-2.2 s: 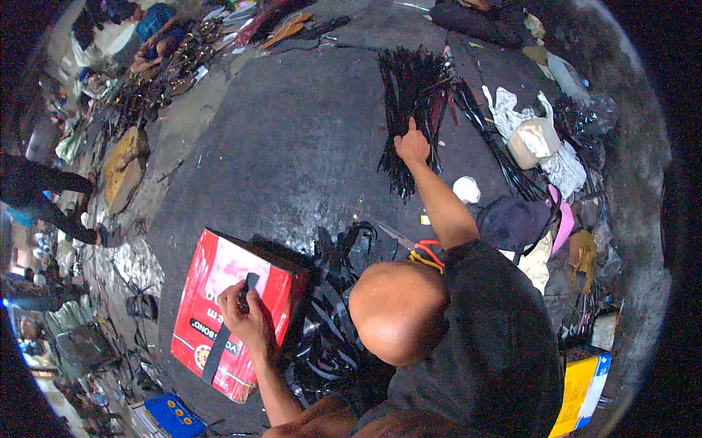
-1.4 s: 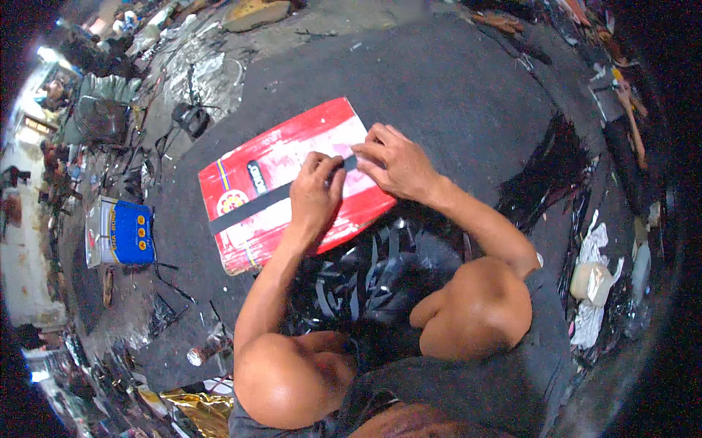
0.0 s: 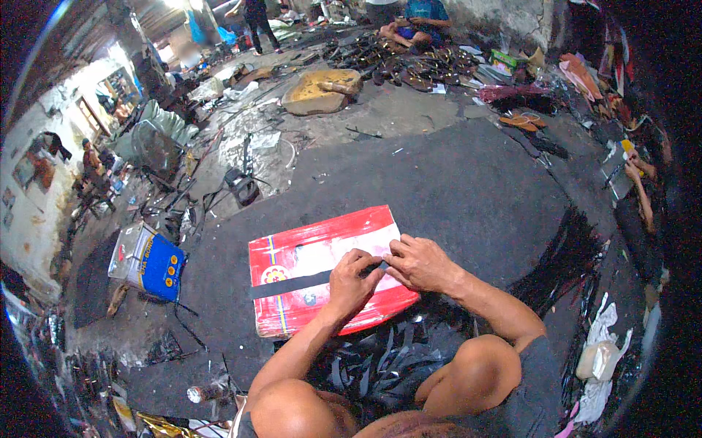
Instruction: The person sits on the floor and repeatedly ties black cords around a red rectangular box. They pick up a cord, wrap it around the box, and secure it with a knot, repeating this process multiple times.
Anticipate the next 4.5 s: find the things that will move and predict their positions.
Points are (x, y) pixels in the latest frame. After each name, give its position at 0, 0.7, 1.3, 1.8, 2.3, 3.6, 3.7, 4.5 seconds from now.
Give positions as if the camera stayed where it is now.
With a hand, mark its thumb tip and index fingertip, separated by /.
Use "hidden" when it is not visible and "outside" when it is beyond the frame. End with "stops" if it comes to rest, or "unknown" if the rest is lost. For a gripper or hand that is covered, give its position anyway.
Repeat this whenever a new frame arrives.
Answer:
black strip: (313, 280) (313, 279) (314, 280) (329, 278) (335, 276) (345, 274) (346, 273) (419, 256)
left hand: (381, 270)/(378, 262) (380, 265)/(377, 260) (378, 261)/(374, 263) (399, 254)/(397, 253) stops
right hand: (391, 272)/(390, 259) (391, 265)/(391, 256) (386, 259)/(392, 253) (405, 245)/(412, 254) (414, 235)/(415, 251) (440, 239)/(442, 241) (434, 231)/(432, 235) (427, 245)/(429, 250)

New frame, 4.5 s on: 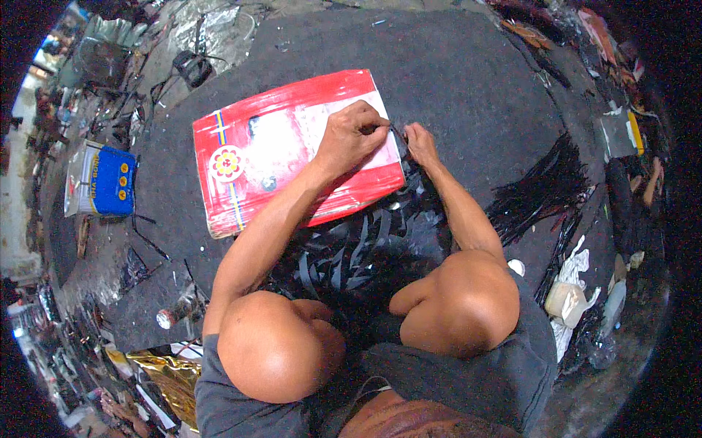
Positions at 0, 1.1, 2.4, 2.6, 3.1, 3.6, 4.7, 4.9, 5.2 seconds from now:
black strip: (399, 136) (409, 161) (487, 78) stops
black strip: hidden hidden (255, 206) (301, 189) (307, 197) (544, 63) (270, 153) (263, 157) (287, 151)
left hand: (384, 128)/(383, 126) (378, 185)/(387, 167) (306, 222)/(305, 225) (297, 172)/(298, 177) (309, 168)/(312, 166) (316, 294)/(316, 285) (170, 182)/(177, 177) (152, 197)/(155, 195) (265, 126)/(254, 106)
right hand: (406, 126)/(408, 132) (424, 135)/(430, 138) (329, 199)/(333, 193) (324, 199)/(323, 173) (332, 187)/(322, 169) (511, 84)/(488, 66) (373, 121)/(376, 126) (368, 124)/(372, 122) (369, 124)/(370, 109)

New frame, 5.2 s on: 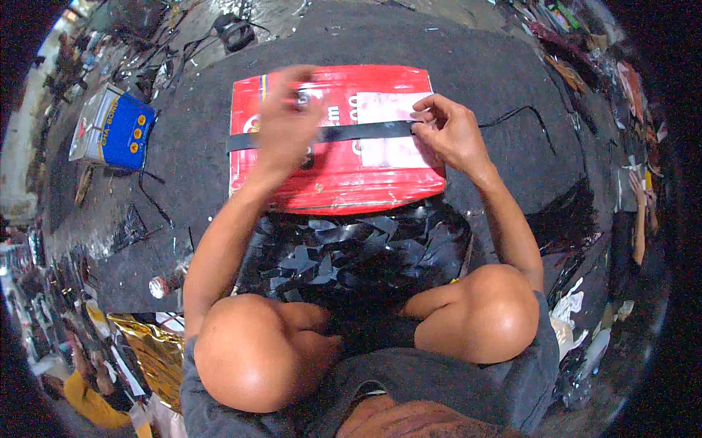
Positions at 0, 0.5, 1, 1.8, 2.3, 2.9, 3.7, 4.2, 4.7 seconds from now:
black strip: (329, 134) (326, 136) (323, 130) (325, 129) (340, 127) (342, 126) (350, 124) (436, 140) (432, 182)
left hand: (318, 102)/(310, 78) (412, 132)/(411, 123) (411, 131)/(410, 122) (418, 124)/(413, 121) (434, 125)/(429, 122) (431, 125)/(430, 122) (427, 125)/(428, 121) (432, 125)/(432, 122) (429, 149)/(445, 122)
right hand: (419, 126)/(422, 112) (426, 131)/(426, 120) (427, 136)/(427, 122) (431, 116)/(435, 122) (452, 109)/(442, 122) (440, 129)/(443, 133) (440, 93)/(434, 102) (436, 135)/(435, 143) (448, 144)/(452, 149)

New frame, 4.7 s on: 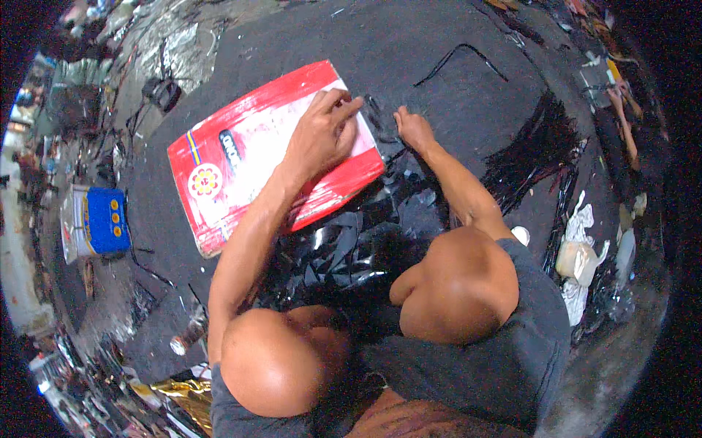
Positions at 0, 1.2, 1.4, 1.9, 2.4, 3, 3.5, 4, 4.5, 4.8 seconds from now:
black strip: (393, 157) (449, 77) stops
black strip: hidden (366, 230) (358, 203) (303, 226) (255, 201) (298, 183) (234, 166) (226, 170) (240, 163) (241, 161)
left hand: (360, 132)/(365, 100) (366, 245)/(362, 221) (335, 245)/(322, 218) (308, 240)/(290, 219) (208, 211)/(204, 212) (303, 215)/(292, 204) (158, 219)/(159, 228) (289, 119)/(278, 92) (316, 120)/(312, 111) (320, 123)/(316, 115)
right hand: (395, 114)/(402, 117) (379, 233)/(384, 221) (401, 194)/(409, 181) (323, 261)/(274, 192) (366, 100)/(376, 84) (316, 182)/(319, 113) (322, 122)/(335, 127) (309, 123)/(305, 94) (329, 113)/(327, 102) (336, 118)/(331, 107)

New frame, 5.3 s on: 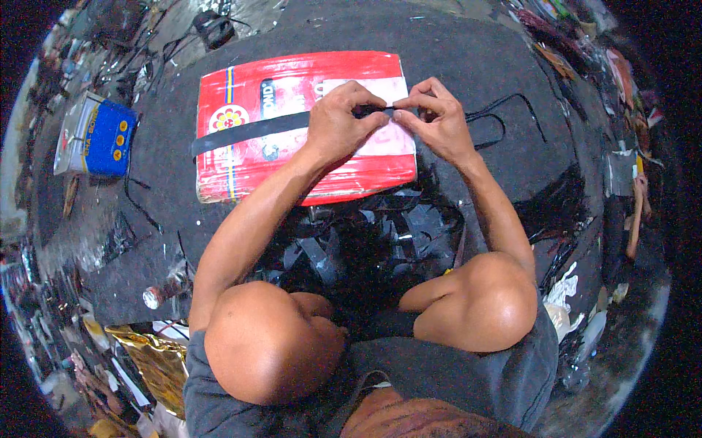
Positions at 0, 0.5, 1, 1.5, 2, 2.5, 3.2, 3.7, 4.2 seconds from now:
black strip: (287, 123) (288, 125) (292, 125) (297, 122) (311, 110) (314, 108) (446, 139) (416, 132) (395, 131)
left hand: (384, 118)/(380, 107) (380, 109)/(377, 108) (397, 108)/(391, 106) (400, 107)/(398, 104) (399, 105)/(396, 103) (397, 105)/(396, 102) (401, 103)/(398, 91) (397, 154)/(397, 137) (338, 160)/(336, 170)
right hand: (399, 118)/(400, 106) (393, 112)/(395, 106) (405, 104)/(408, 116) (407, 72)/(411, 79) (423, 126)/(429, 124) (406, 72)/(403, 79) (446, 109)/(451, 115) (437, 77)/(445, 83) (451, 84)/(457, 94)

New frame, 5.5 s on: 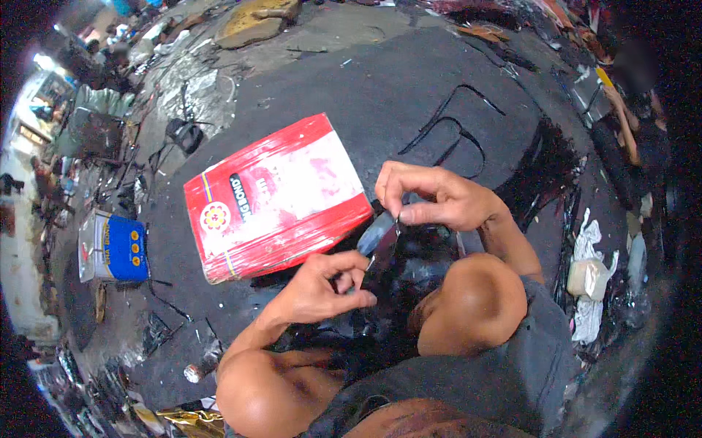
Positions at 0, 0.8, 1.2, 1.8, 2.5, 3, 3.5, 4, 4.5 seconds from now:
black strip: (380, 237) (191, 241) (268, 231) (257, 194) (257, 184) (261, 210) (266, 209) stops
left hand: (367, 293)/(364, 279) (202, 239)/(189, 229) (255, 262)/(234, 232) (187, 236)/(190, 247) (177, 244)/(174, 250) (329, 159)/(317, 144) (335, 167)/(331, 159) stops
right hand: (403, 228)/(398, 219) (377, 286)/(335, 244) (325, 219)/(317, 204) (340, 134)/(332, 130) (325, 141)/(329, 141) (338, 155)/(342, 149) (347, 163)/(342, 153) (349, 160)/(343, 152) (343, 157)/(347, 151)

